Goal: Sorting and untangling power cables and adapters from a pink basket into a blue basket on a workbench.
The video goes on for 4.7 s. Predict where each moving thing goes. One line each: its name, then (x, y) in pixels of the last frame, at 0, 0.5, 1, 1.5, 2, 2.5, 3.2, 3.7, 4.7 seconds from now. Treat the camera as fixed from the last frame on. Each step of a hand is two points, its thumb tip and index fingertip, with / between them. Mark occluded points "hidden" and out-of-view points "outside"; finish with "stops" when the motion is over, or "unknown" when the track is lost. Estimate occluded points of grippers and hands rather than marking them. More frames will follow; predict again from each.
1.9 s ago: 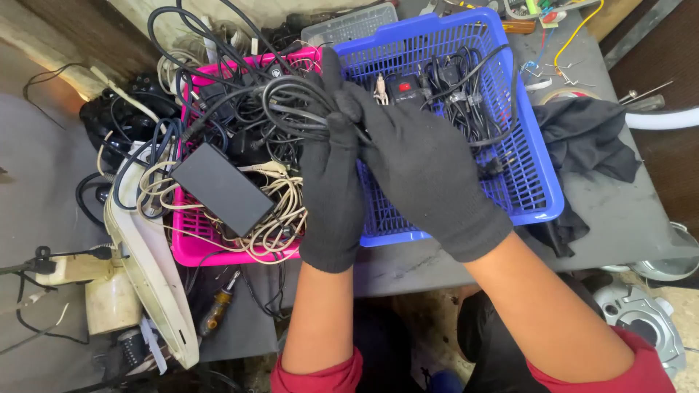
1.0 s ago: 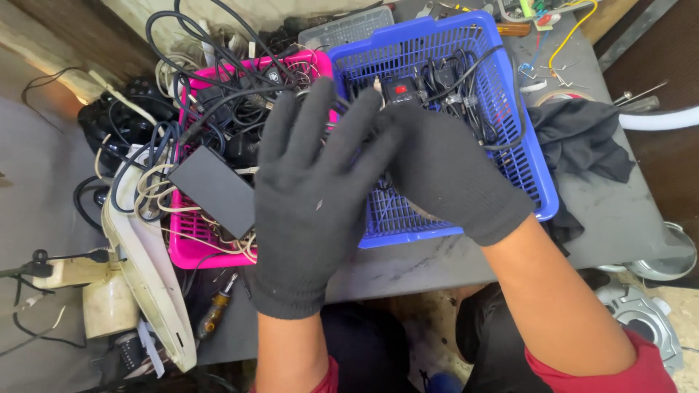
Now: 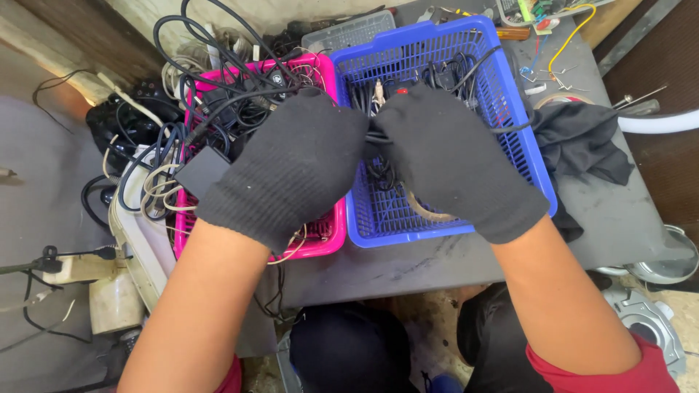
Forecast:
black power cable with plug: (375, 135) (384, 105) (382, 112) (311, 106) (301, 114) (244, 107) (262, 112) (285, 106) (401, 129)
left hand: (341, 146)/(344, 147) (372, 130)/(346, 151) (378, 136)/(370, 164) (313, 119)/(332, 149) (303, 122)/(325, 145) (242, 120)/(274, 129) (258, 126)/(293, 140) (287, 126)/(317, 136) (396, 149)/(386, 157)
right hand: (394, 144)/(389, 139) (412, 102)/(398, 67) (410, 100)/(407, 62) (364, 152)/(339, 115) (359, 151)/(369, 158) (335, 182)/(338, 178) (326, 168)/(333, 176) (385, 158)/(368, 159) (435, 92)/(415, 101)

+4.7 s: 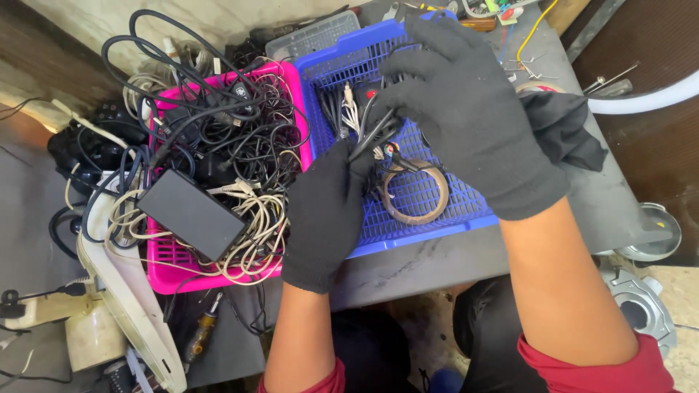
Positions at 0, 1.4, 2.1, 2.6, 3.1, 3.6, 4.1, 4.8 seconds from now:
black power cable with plug: (369, 136) (350, 137) (302, 132) (319, 128) (324, 134) (297, 131) (273, 134) (293, 124)
left hand: (366, 158)/(358, 165) (340, 149)/(360, 151) (302, 149)/(323, 155) (315, 141)/(331, 144) (327, 145)/(345, 123) (301, 138)/(314, 130) (268, 135)/(299, 124) (304, 135)/(323, 130)
right hand: (400, 96)/(380, 107) (337, 139)/(357, 168) (395, 104)/(359, 98) (340, 143)/(351, 158) (340, 137)/(370, 185) (334, 163)/(369, 162) (355, 136)/(347, 127) (342, 157)/(353, 192)

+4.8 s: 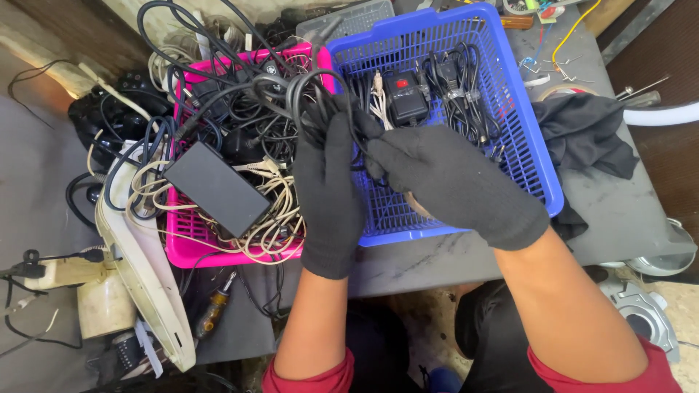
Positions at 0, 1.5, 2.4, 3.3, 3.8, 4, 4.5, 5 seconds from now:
black power cable with plug: (328, 109) (259, 134) (313, 131) (372, 85) (386, 135) (389, 136) (367, 95) (370, 93)
left hand: (338, 120)/(357, 118) (261, 130)/(290, 143) (310, 130)/(350, 89) (374, 148)/(403, 107) (370, 139)/(375, 139) (369, 139)/(374, 144) (358, 112)/(346, 124) (358, 114)/(352, 124)
right hand: (373, 147)/(381, 183) (385, 126)/(390, 160) (347, 157)/(362, 145) (393, 124)/(382, 112) (405, 134)/(400, 136) (407, 129)/(405, 132) (461, 70)/(462, 22) (382, 108)/(383, 91)

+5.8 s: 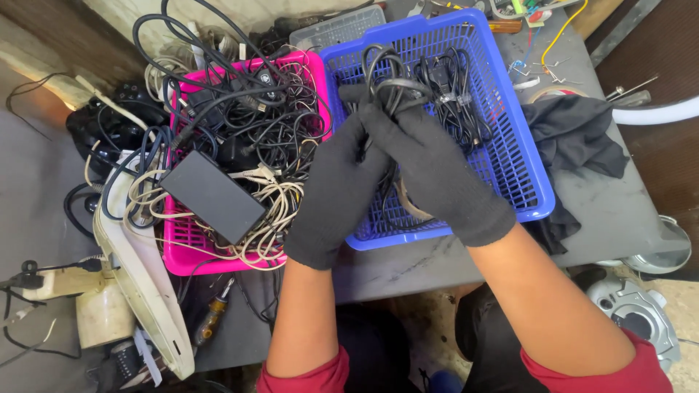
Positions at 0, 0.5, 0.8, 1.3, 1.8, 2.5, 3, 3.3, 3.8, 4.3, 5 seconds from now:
black power cable with plug: (384, 98) (359, 112) (343, 117) (343, 116) (353, 112) (378, 137) (362, 104) (364, 122) (367, 129) (373, 129) (365, 127)
left hand: (390, 132)/(394, 126) (367, 137)/(376, 135) (353, 137)/(368, 156) (365, 125)/(382, 157) (354, 155)/(361, 146) (388, 146)/(395, 154) (380, 142)/(381, 148) (380, 141)/(386, 153) (380, 146)/(366, 177) (363, 167)/(349, 117) (329, 120)/(365, 180)
right hand: (360, 94)/(346, 106) (366, 115)/(355, 128) (401, 108)/(389, 92) (409, 91)/(394, 95) (349, 132)/(358, 68) (370, 135)/(358, 142) (368, 130)/(355, 113) (390, 134)/(396, 156) (381, 130)/(366, 127) (371, 114)/(382, 102) (387, 108)/(377, 114)

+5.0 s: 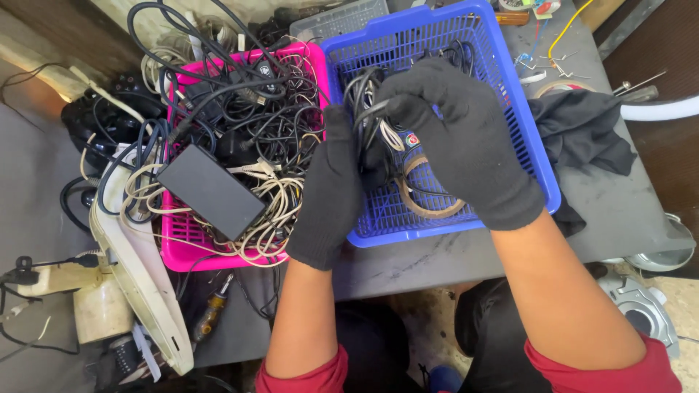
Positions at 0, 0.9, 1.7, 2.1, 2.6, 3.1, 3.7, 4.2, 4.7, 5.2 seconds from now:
black power cable with plug: (368, 118) (348, 106) (317, 113) (291, 111) (296, 108) (322, 120) (321, 114) (342, 117) (414, 142) (397, 143)
left hand: (330, 110)/(367, 173) (326, 105)/(357, 150) (340, 103)/(343, 145) (310, 100)/(334, 143) (318, 102)/(330, 68) (347, 117)/(364, 113) (346, 110)/(349, 66) (353, 114)/(369, 91) (401, 161)/(421, 93) (396, 160)/(380, 147)
right hand: (392, 98)/(381, 104) (369, 129)/(380, 139) (373, 153)/(363, 64) (392, 145)/(367, 144) (341, 165)/(344, 152) (347, 172)/(332, 153) (361, 177)/(356, 167) (364, 147)/(346, 128) (405, 142)/(424, 146) (412, 146)/(411, 135)

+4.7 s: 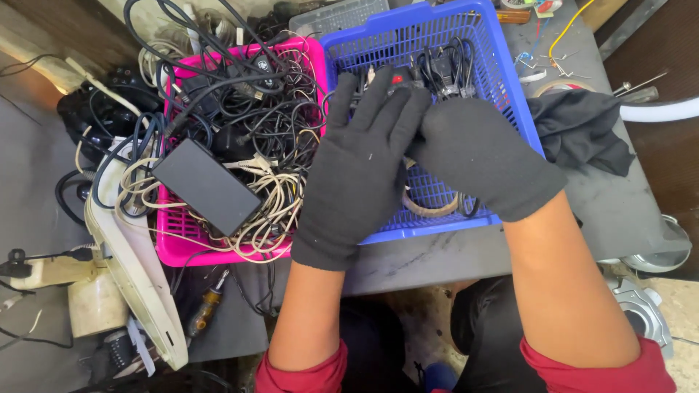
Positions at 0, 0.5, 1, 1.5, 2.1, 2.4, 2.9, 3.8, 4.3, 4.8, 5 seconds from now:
black power cable with plug: (417, 140) (400, 141) (423, 139) (425, 139) (404, 113) (394, 110) (361, 98) (323, 93) (349, 91) (334, 97) (324, 97)
left hand: (404, 159)/(426, 91) (399, 158)/(383, 145) (421, 157)/(405, 145) (424, 157)/(411, 158) (401, 138)/(383, 146) (394, 137)/(387, 149) (367, 136)/(380, 115) (332, 108)/(347, 116) (363, 102)/(355, 80) (344, 110)/(347, 93) (337, 106)/(346, 121)
right hand: (408, 140)/(426, 144) (415, 144)/(413, 133) (444, 144)/(434, 133) (450, 123)/(393, 60) (444, 95)/(441, 97) (425, 80)/(436, 107) (442, 65)/(418, 92) (394, 116)/(386, 100) (379, 151)/(362, 120) (395, 154)/(408, 163) (391, 162)/(421, 198)

